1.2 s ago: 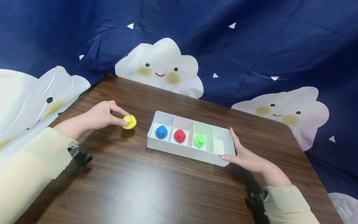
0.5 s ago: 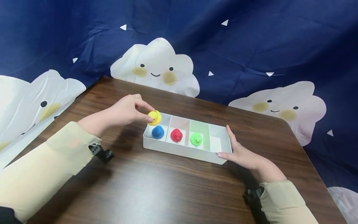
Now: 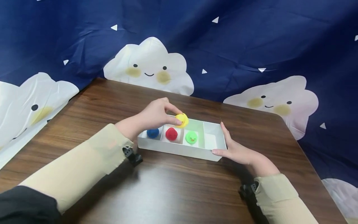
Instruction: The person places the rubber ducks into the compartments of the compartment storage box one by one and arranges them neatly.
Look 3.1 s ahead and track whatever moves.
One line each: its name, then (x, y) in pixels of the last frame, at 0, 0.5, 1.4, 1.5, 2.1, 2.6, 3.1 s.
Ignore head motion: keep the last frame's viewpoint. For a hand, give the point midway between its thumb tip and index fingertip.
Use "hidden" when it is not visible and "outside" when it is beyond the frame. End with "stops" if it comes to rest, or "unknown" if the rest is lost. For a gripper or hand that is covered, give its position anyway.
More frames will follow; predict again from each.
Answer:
yellow rubber duck: (181, 120) (206, 126) (215, 135) (214, 135) (211, 139) stops
left hand: (186, 119) (212, 125) (221, 133) (221, 134) (218, 137) stops

